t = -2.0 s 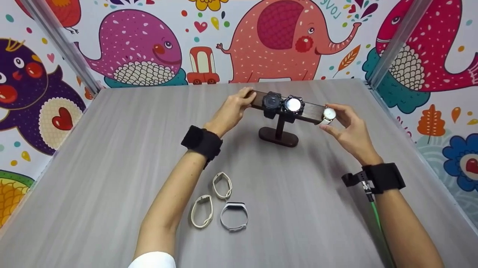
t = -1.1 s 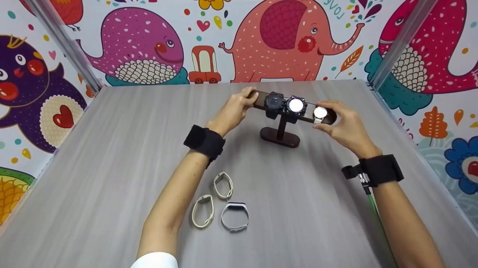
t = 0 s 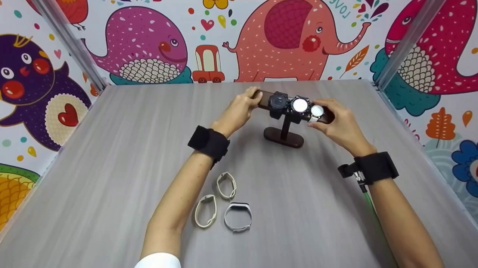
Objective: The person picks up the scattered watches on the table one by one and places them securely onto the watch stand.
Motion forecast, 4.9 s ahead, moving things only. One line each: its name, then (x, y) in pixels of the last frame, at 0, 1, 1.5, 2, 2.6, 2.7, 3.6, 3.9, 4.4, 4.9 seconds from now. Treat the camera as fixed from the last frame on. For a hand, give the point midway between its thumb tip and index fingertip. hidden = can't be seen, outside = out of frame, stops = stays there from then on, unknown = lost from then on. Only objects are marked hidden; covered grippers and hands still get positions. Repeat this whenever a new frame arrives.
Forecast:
cream watch with cream dial: (226, 186) (226, 186) (226, 186) (226, 186) (222, 181) (222, 180) (268, 164) (314, 149) (354, 129) (354, 108)
left hand: (260, 101) (243, 142) (221, 168) (220, 183) (222, 188) (223, 188) (248, 169) (252, 151) (255, 126) (256, 102)
right hand: (310, 117) (285, 143) (237, 172) (220, 186) (225, 188) (226, 188) (267, 169) (310, 151) (350, 130) (352, 110)

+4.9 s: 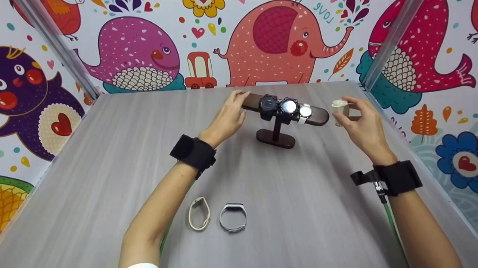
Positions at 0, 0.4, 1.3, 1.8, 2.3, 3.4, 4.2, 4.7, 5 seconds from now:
cream watch with cream dial: (340, 107) (325, 110) (323, 114) (320, 116) stops
left hand: (247, 104) (253, 103) (253, 105) (253, 105) (253, 105) (194, 146) (196, 201) (196, 217) (198, 215)
right hand: (338, 109) (323, 113) (317, 121) (315, 121) (314, 121) (297, 142) (218, 198) (193, 216) (195, 216)

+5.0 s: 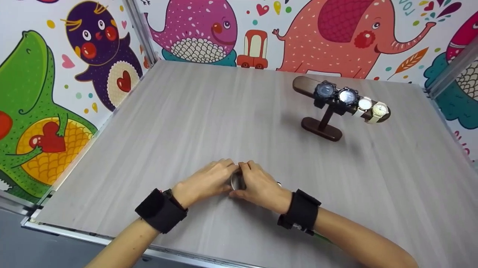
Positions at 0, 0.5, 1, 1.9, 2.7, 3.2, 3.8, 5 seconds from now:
cream watch with white dial: (237, 179) (239, 175) (246, 163) (256, 136) (260, 130) (265, 127) (275, 97) (294, 75)
left hand: (236, 184) (236, 178) (239, 160) (254, 134) (262, 133) (267, 129) (275, 100) (294, 79)
right hand: (233, 184) (242, 182) (244, 168) (255, 142) (260, 137) (264, 133) (324, 108) (376, 110)

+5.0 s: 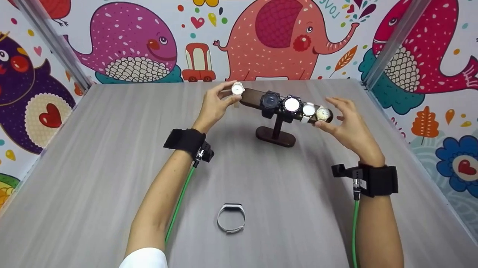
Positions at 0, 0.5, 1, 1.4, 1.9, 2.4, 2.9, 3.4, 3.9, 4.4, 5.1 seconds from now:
cream watch with white dial: (238, 89) (242, 92) (245, 94) (254, 96) stops
gray fitness band with black screen: (231, 218) (231, 218) (231, 218) (231, 218) (231, 218) (231, 218) (231, 218) (231, 218) (231, 218) (232, 218) (233, 207)
left hand: (239, 93) (243, 94) (246, 96) (256, 99) (256, 99) (252, 97) (231, 117) (222, 162) (228, 202) (223, 227) (235, 213)
right hand: (320, 115) (318, 118) (317, 118) (318, 118) (317, 118) (317, 118) (310, 118) (272, 144) (242, 201) (239, 221) (236, 212)

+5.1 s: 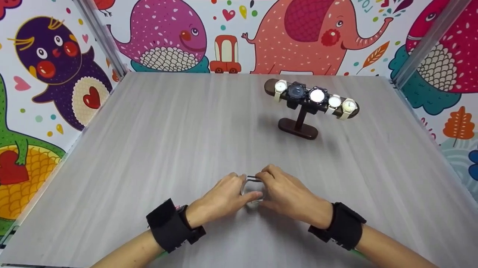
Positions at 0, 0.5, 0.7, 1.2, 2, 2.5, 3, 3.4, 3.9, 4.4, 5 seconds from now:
gray fitness band with black screen: (253, 189) (261, 163) (263, 159) (267, 158) (270, 153) (279, 152) (280, 163) (277, 166) (275, 152) (262, 119) (258, 92)
left hand: (255, 194) (266, 166) (269, 163) (273, 162) (274, 158) (269, 161) (277, 165) (282, 171) (279, 156) (266, 120) (261, 93)
right hand: (257, 194) (261, 175) (261, 173) (271, 170) (277, 169) (292, 151) (288, 154) (284, 153) (291, 146) (313, 133) (349, 112)

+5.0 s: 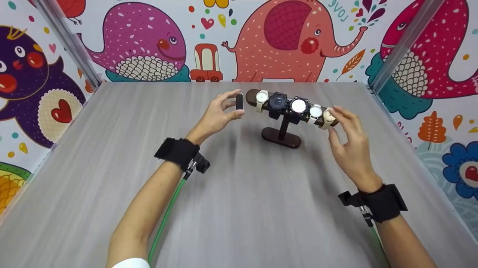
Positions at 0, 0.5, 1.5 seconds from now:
gray fitness band with black screen: (240, 103) (246, 91) (251, 95)
left hand: (242, 104) (249, 92) (256, 97)
right hand: (330, 123) (341, 119) (334, 121)

